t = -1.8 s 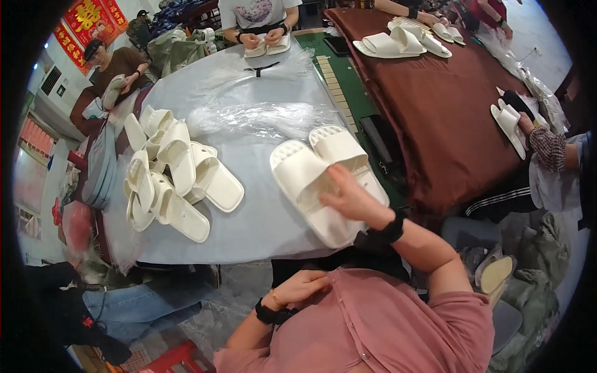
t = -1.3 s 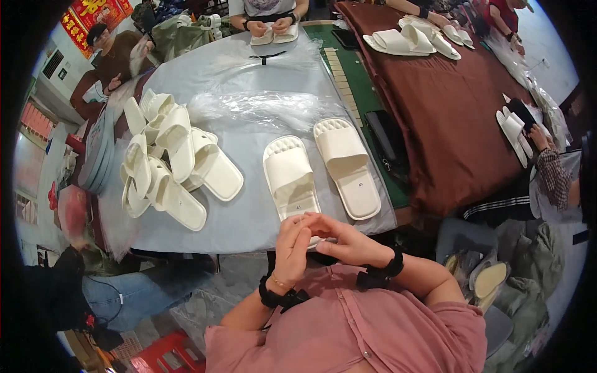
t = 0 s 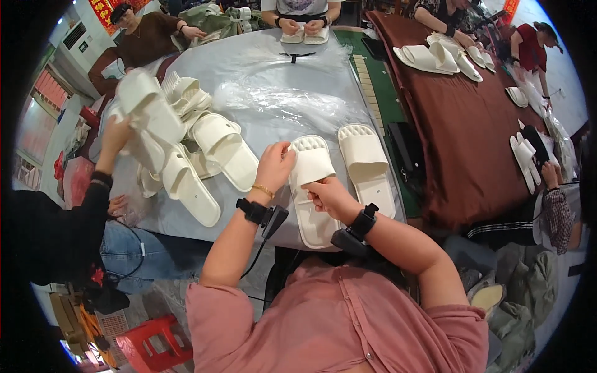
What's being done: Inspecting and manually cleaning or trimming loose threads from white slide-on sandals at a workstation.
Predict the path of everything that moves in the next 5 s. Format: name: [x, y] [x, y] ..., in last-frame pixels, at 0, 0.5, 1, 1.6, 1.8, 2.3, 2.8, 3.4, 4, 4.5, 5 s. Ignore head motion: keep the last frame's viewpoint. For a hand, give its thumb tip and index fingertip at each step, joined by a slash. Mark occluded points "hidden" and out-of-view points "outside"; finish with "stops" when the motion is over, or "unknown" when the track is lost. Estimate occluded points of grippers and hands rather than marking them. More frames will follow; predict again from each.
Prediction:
white slide sandal: [314, 186] [315, 182] [332, 201] stops
white slide sandal: [367, 172] [367, 172] [367, 172] [367, 172] [367, 172] [367, 196] [369, 192] [372, 188] [368, 194] stops
thin clear plastic tie: [300, 177] [306, 170] [305, 169] [349, 173] [351, 177] [355, 186] [356, 181] [357, 179] [357, 173] [341, 148] [340, 151]
left hand: [292, 152]/[288, 146] [304, 147]/[298, 147] [293, 126]/[288, 130] [359, 137]/[354, 137] [356, 145]/[351, 149] [359, 159]/[354, 164] [360, 156]/[356, 162] [364, 156]/[362, 163] [347, 148]/[347, 149] [335, 143]/[339, 143] [335, 146]/[339, 145]
right hand: [307, 188]/[306, 191] [307, 185]/[305, 185] [329, 214]/[319, 209] [352, 196]/[344, 200] [353, 198]/[347, 204] [357, 207]/[353, 215] [364, 196]/[358, 201] [360, 197]/[355, 203] [369, 195]/[365, 203] [341, 151]/[340, 148] [345, 152]/[343, 150]

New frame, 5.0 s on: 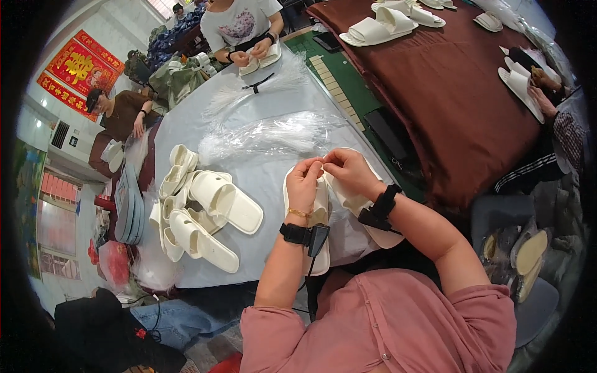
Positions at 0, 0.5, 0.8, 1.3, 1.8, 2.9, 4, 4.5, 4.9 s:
white slide sandal: [319, 216] [319, 216] [319, 216] [319, 216] [319, 216] [291, 262] [184, 234] [197, 234] [197, 234]
white slide sandal: [357, 202] [357, 202] [357, 202] [357, 202] [357, 202] [321, 223] [185, 186] stops
white slide sandal: hidden hidden hidden [469, 87] [469, 87] [469, 87] [464, 90] [442, 110] [336, 210]
white slide sandal: hidden hidden hidden [460, 72] [460, 72] [460, 72] [456, 72] [433, 83] [336, 177]
thin clear plastic tie: [323, 165] [324, 163] [324, 162] [324, 162] [324, 164] [281, 187] hidden hidden hidden
left hand: [317, 163]/[320, 159] [320, 164]/[320, 156] [321, 166]/[320, 156] [322, 168]/[320, 157] [324, 172]/[319, 155] [278, 182]/[283, 177] [219, 215]/[209, 204] [316, 235]/[304, 212] [366, 246]/[346, 211]
right hand: [327, 165]/[326, 163] [330, 159]/[328, 159] [330, 159]/[329, 158] [329, 160]/[329, 160] [330, 165]/[330, 164] [371, 154]/[367, 156] [465, 106]/[479, 83] [439, 98]/[450, 101] [353, 188]/[355, 184]

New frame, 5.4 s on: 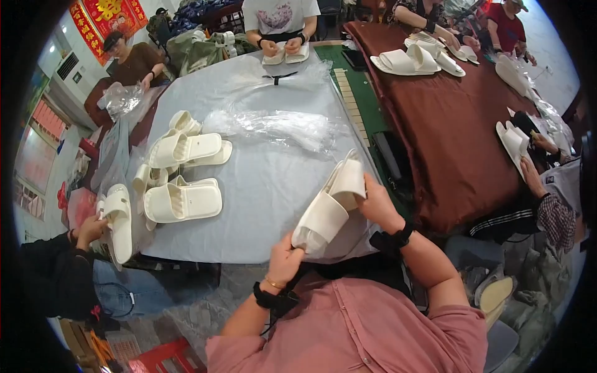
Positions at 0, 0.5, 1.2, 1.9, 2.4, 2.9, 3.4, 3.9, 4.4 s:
white slide sandal: [322, 221] [291, 230] [297, 227] [291, 226] stops
white slide sandal: [348, 185] [346, 205] [327, 214] stops
thin clear plastic tie: hidden hidden hidden [340, 158] [393, 192] [436, 197] [387, 201] [351, 225] [347, 237]
left hand: [300, 246]/[303, 232] [275, 190]/[274, 181] [296, 196]/[281, 181] [312, 157]/[305, 135] [312, 155]/[311, 132] [316, 153]/[318, 127] [346, 203]/[337, 203] [348, 218]/[339, 220] [341, 227]/[337, 222]
right hand: [355, 191]/[360, 172] [363, 189]/[358, 164] [346, 173]/[339, 162] [357, 170]/[353, 169] [412, 209]/[409, 207] [458, 233]/[456, 231] [423, 215]/[419, 212] [358, 234]/[354, 220] [356, 243]/[353, 242]

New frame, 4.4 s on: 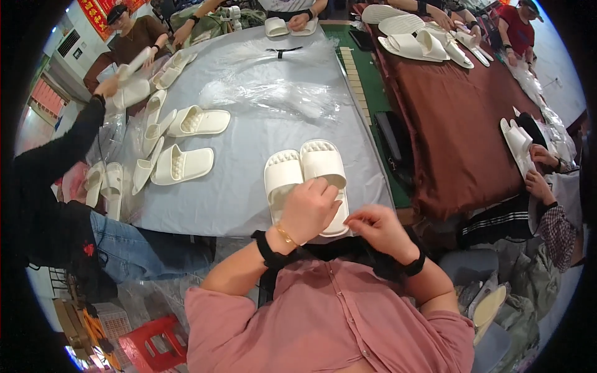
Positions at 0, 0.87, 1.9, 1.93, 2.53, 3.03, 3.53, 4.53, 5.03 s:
thin clear plastic tie: [342, 214] [325, 253] [314, 196] [314, 196] [303, 156] [302, 145] [302, 147] stops
left hand: [337, 204]/[333, 198] [304, 272]/[302, 268] [275, 197]/[275, 192] [268, 191]/[267, 187] [270, 155]/[265, 160] [291, 141]/[297, 139] [295, 146]/[300, 148] [295, 147]/[301, 154] [294, 149]/[300, 157]
right hand: [351, 221]/[349, 221] [335, 248]/[334, 243] [349, 188]/[345, 179] [352, 184]/[348, 176] [337, 145]/[340, 146] [313, 139]/[312, 139] [309, 147]/[307, 145] stops

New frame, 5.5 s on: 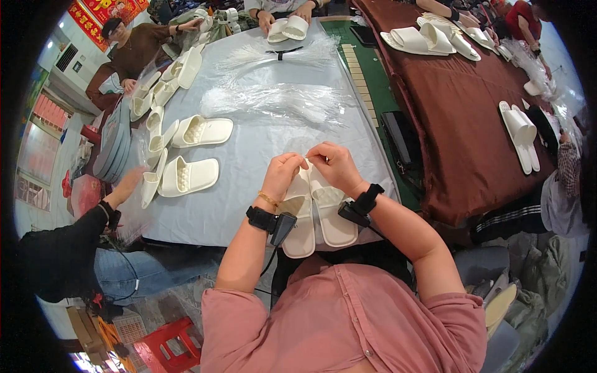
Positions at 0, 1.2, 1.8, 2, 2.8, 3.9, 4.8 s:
white slide sandal: [333, 201] [333, 201] [333, 201] [333, 201] [333, 201] [310, 205] [277, 210]
left hand: [300, 158]/[305, 167] [303, 160]/[304, 172] [305, 161]/[304, 173] [306, 161]/[306, 173] [298, 157]/[299, 168] [215, 166]/[226, 171] [265, 209]/[252, 192]
right hand: [313, 158]/[311, 157] [314, 159]/[312, 158] [315, 160]/[312, 159] [315, 160]/[313, 161] [319, 154]/[316, 151] [324, 190]/[308, 166] [304, 194]/[294, 162]

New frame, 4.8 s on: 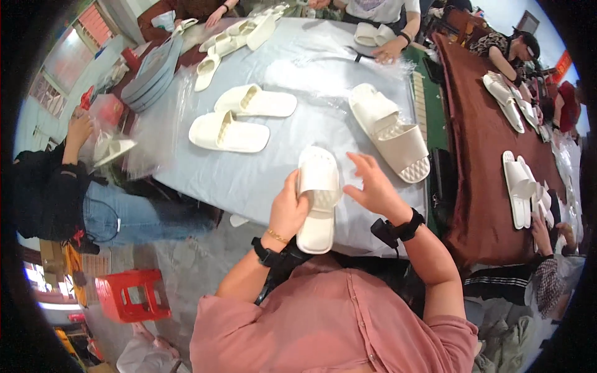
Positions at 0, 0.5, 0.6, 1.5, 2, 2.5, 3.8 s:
white slide sandal: [317, 199] [260, 145] [260, 152] stops
white slide sandal: [376, 116] [376, 117] [376, 117] [337, 175] [344, 205] [344, 205] [337, 200]
white slide sandal: [403, 149] [397, 153] [397, 156] [386, 181] [386, 202] [391, 198] [391, 198]
thin clear plastic tie: hidden hidden hidden hidden hidden [344, 199] [334, 186]
left hand: [304, 194]/[297, 173] [243, 142]/[230, 131] [260, 157]/[253, 147] [299, 179]/[301, 186] [320, 145]/[318, 140] [333, 162]/[359, 173] [342, 162]/[326, 163]
right hand: [348, 193]/[349, 160] [391, 149]/[396, 132] [391, 153]/[396, 145] [395, 180]/[404, 154] [386, 188]/[372, 175] [340, 231]/[328, 224] [339, 199]/[330, 196]

